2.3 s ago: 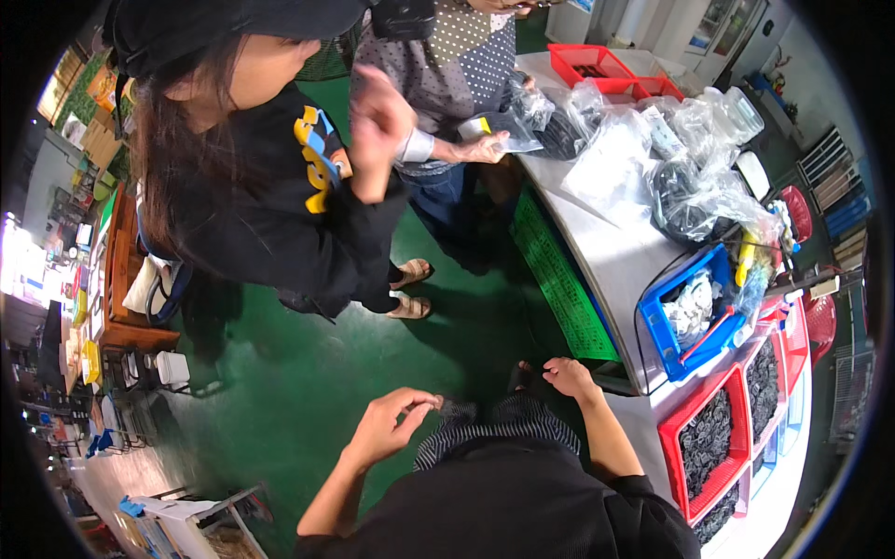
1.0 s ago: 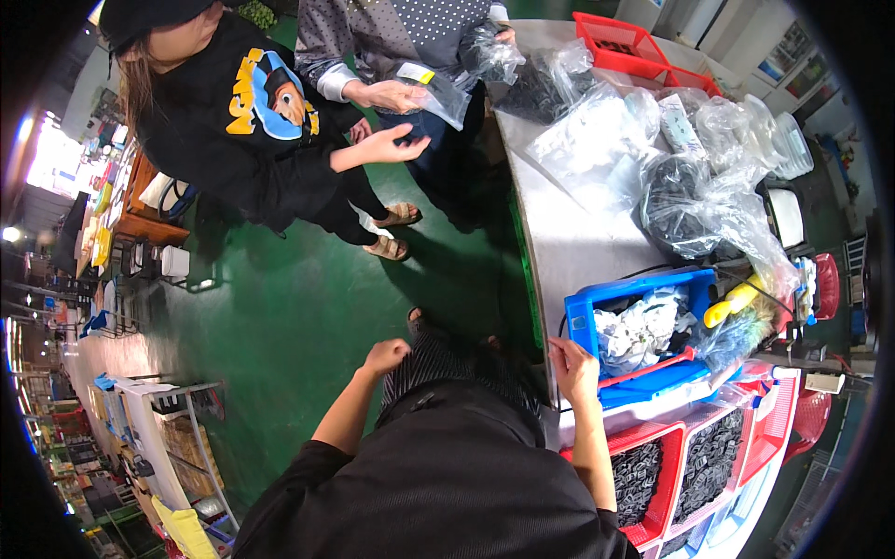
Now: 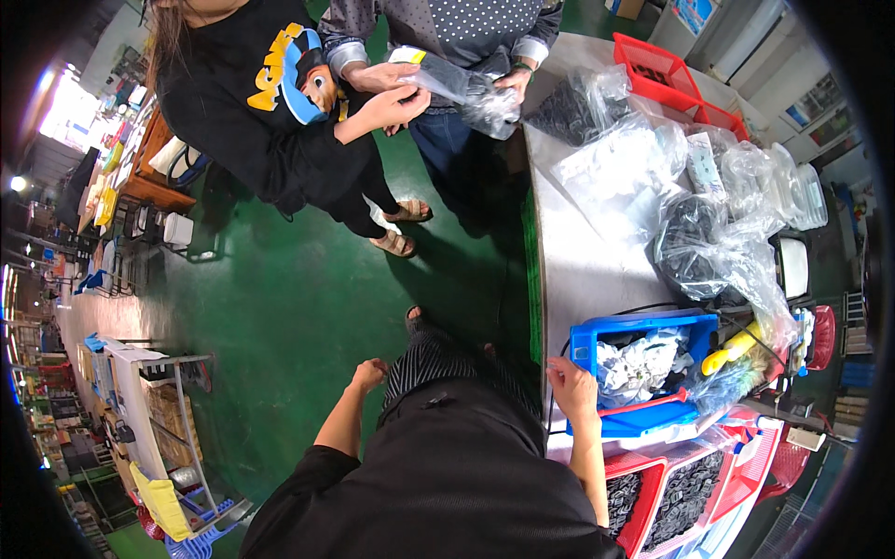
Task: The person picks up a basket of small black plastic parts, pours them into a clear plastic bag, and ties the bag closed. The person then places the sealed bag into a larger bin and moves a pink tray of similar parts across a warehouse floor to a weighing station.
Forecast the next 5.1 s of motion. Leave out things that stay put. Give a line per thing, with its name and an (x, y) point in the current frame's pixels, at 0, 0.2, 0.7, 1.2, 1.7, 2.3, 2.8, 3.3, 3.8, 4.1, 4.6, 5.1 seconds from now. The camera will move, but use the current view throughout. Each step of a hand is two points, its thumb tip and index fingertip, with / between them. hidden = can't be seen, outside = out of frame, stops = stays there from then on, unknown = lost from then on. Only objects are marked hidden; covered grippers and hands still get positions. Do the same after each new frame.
left hand: (381, 373)/(386, 370) (384, 370)/(389, 367) (388, 359)/(395, 354) (385, 364)/(391, 360) (417, 323)/(413, 333) (605, 470)/(615, 470) (593, 475)/(599, 472) (599, 469)/(600, 466) (506, 395)/(498, 388) (465, 405)/(453, 415) (405, 461)/(400, 463) (487, 499)/(479, 501)
right hand: (552, 372)/(553, 362) (551, 369)/(554, 359) (549, 369)/(552, 358) (546, 370)/(550, 358) (532, 376)/(536, 361) (428, 377)/(433, 372) (425, 395)/(429, 385) (437, 392)/(439, 380) (504, 387)/(502, 384) (480, 410)/(489, 405) (408, 464)/(419, 461) (487, 529)/(497, 526)

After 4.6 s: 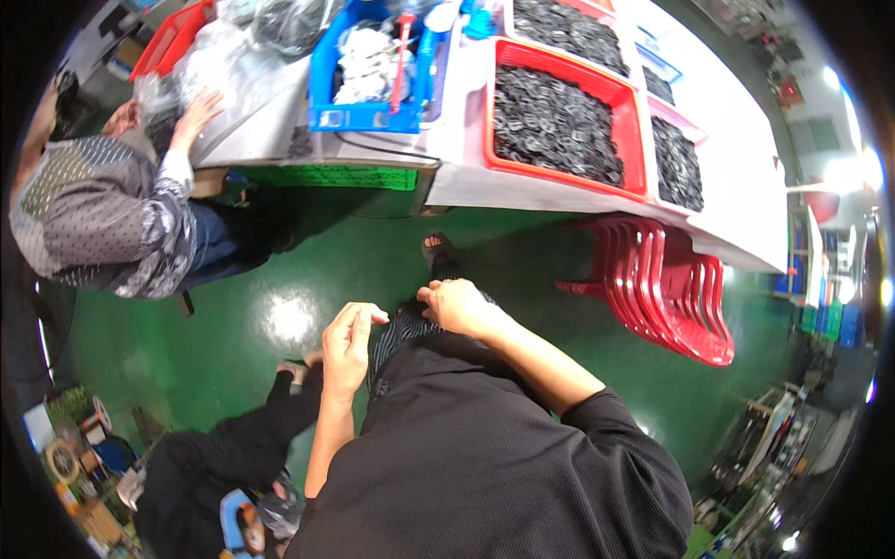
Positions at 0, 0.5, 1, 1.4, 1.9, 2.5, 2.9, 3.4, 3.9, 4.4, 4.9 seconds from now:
left hand: (365, 310)/(378, 318) (451, 215)/(459, 227) (545, 137)/(542, 140) (551, 176)/(550, 178) (572, 248)/(571, 248) (657, 319)/(655, 315) (691, 350)/(685, 347) (714, 329)/(711, 325) (761, 322)/(761, 321) (783, 308)/(784, 305) (787, 251)/(789, 248)
right hand: (427, 314)/(428, 300) (542, 229)/(543, 218) (594, 109)/(576, 99) (600, 139)/(591, 124) (670, 207)/(662, 199) (694, 330)/(707, 311) (700, 336)/(704, 323) (703, 335)/(707, 326) (768, 365)/(769, 359) (788, 324)/(788, 320) (784, 248)/(781, 247)

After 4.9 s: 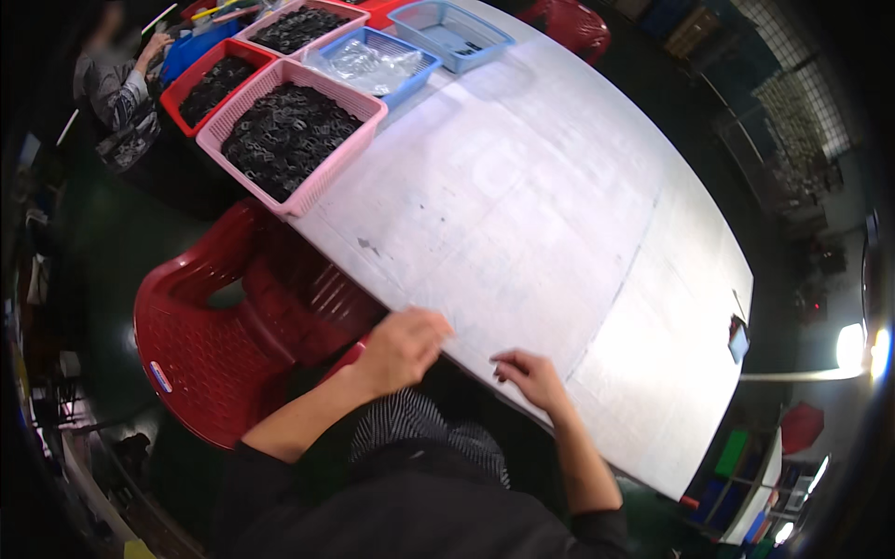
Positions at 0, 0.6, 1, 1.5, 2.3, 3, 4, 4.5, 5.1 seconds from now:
blue perforated plastic basket: (372, 67) (374, 59) (402, 73) (525, 173) (564, 243) stops
plain clear plastic bag: (372, 64) (372, 64) (396, 76) (528, 171) (674, 268) (687, 289) (628, 139) (507, 134) (552, 145)
clear plastic bag with blue label: (372, 64) (372, 64) (396, 76) (528, 174) (668, 270) (676, 290) (620, 140) (501, 139) (546, 154)
pile of small black plastic parts: hidden (378, 63) (404, 78) (517, 186) (550, 263) stops
left hand: (438, 342)/(447, 333) (315, 158)/(305, 145) (316, 147)/(310, 137) (485, 151)/(469, 145) (664, 310)/(679, 284) (684, 226)/(698, 211) (599, 187)/(614, 179) (533, 181)/(551, 168) (515, 132)/(513, 137)
right hand: (502, 367)/(495, 360) (392, 64)/(396, 80) (441, 80)/(442, 87) (574, 220)/(571, 214) (687, 277)/(682, 270) (705, 298)/(700, 294) (660, 83)/(656, 71) (525, 137)/(515, 122) (522, 128)/(521, 141)

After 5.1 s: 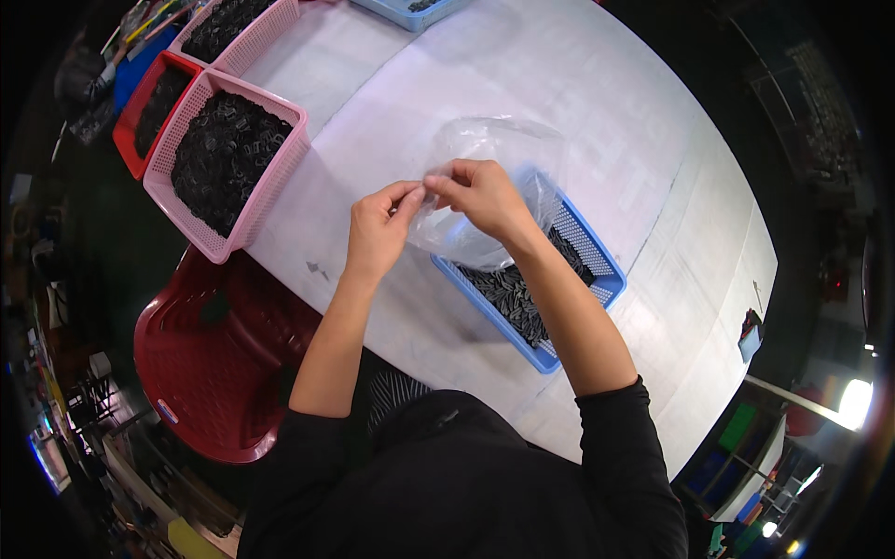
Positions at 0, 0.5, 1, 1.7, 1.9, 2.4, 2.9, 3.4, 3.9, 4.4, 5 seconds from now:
blue perforated plastic basket: (529, 273) (529, 273) (529, 273) (529, 273) (529, 273) (529, 273) (547, 282) (566, 368) (556, 366) stops
plain clear plastic bag: (489, 189) (490, 200) (510, 252) (627, 248) (671, 259) (695, 237) (681, 182) (727, 251) (692, 293) (607, 258) (592, 265)
clear plastic bag with blue label: (487, 193) (493, 199) (493, 245) (439, 207) (417, 206) (426, 210) stops
pile of small black plastic parts: (520, 284) (520, 284) (520, 284) (520, 284) (520, 284) (520, 284) (532, 278) (558, 362) stops
left hand: (419, 190)/(421, 191) (410, 210)/(411, 191) (444, 209)/(448, 222) (365, 188)/(369, 190) (344, 189)/(340, 183) (672, 202)/(654, 192) (681, 125)/(705, 128) (732, 219)/(715, 208) (687, 239)/(710, 243) (553, 268)/(588, 252) (533, 322)/(549, 305)
right hand: (428, 182)/(438, 190) (451, 184)/(455, 192) (586, 309)/(568, 299) (701, 326)/(705, 301) (730, 284)/(720, 276) (695, 254)/(684, 246) (613, 327)/(610, 322) (609, 429)/(599, 429) (721, 280)/(714, 267) (635, 268)/(647, 256) (628, 293)/(622, 295)

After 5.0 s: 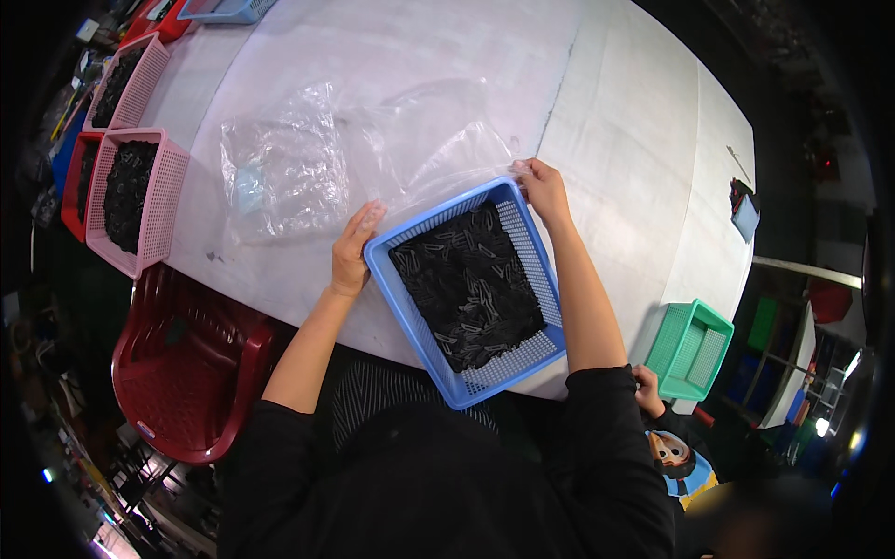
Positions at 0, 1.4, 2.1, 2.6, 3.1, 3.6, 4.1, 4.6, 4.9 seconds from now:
blue perforated plastic basket: (471, 291) (467, 295) (485, 299) (488, 290) (508, 281) (533, 273) (543, 244) (531, 237) (532, 240)
plain clear plastic bag: (434, 144) (417, 172) (405, 151) (391, 138) (392, 132) (399, 133) (392, 119) (383, 120) (381, 124)
pile of small black plastic parts: (467, 286) (468, 302) (476, 304) (477, 285) (482, 268) (505, 254) (487, 203) (446, 168) (430, 160)
left hand: (380, 236)/(381, 207) (352, 258)/(372, 244) (338, 202)/(380, 201) (348, 214)/(348, 195) (341, 179)/(357, 199) (353, 174)/(370, 201) (350, 151)/(378, 198) (343, 166)/(377, 190) (351, 168)/(383, 197)
right hand: (516, 167)/(512, 173) (515, 215)/(515, 211) (514, 178)/(532, 191) (495, 151)/(518, 164) (493, 139)/(518, 150) (500, 125)/(531, 136) (489, 104)/(527, 109) (474, 99)/(516, 103) (477, 101)/(520, 104)

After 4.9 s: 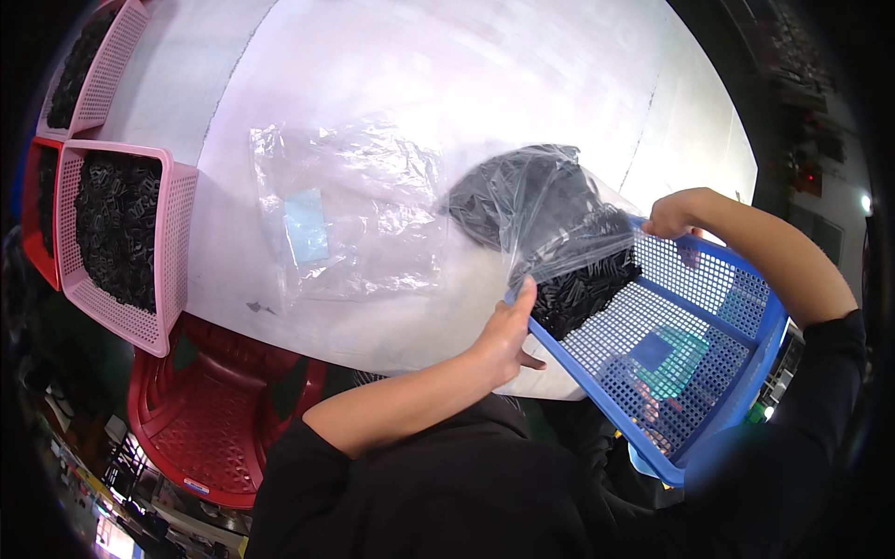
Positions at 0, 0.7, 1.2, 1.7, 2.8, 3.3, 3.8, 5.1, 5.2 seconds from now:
blue perforated plastic basket: (647, 342) (644, 343) (641, 340) (665, 374) (660, 224) (667, 232) stops
plain clear plastic bag: (536, 210) (526, 214) (524, 212) (569, 228) (613, 244) (613, 248) (616, 318) (605, 354) (601, 350)
pile of small black plastic parts: (541, 226) (524, 218) (517, 209) (568, 225) (611, 238) (617, 245) (612, 332) (601, 360) (599, 354)
left hand: (526, 278)/(537, 298) (524, 281)/(541, 301) (512, 281)/(532, 303) (577, 333)/(569, 347) (571, 307)/(555, 329) (563, 309)/(540, 334) (505, 253)/(464, 272) (545, 332)/(546, 323) (538, 316)/(526, 321)
right hand: (644, 225)/(668, 230) (645, 226)/(665, 232) (664, 241)/(646, 195) (711, 291)/(690, 259) (707, 250)/(713, 248) (614, 266)/(613, 247) (673, 327)/(680, 326) (668, 338)/(674, 338) (662, 333)/(668, 333)

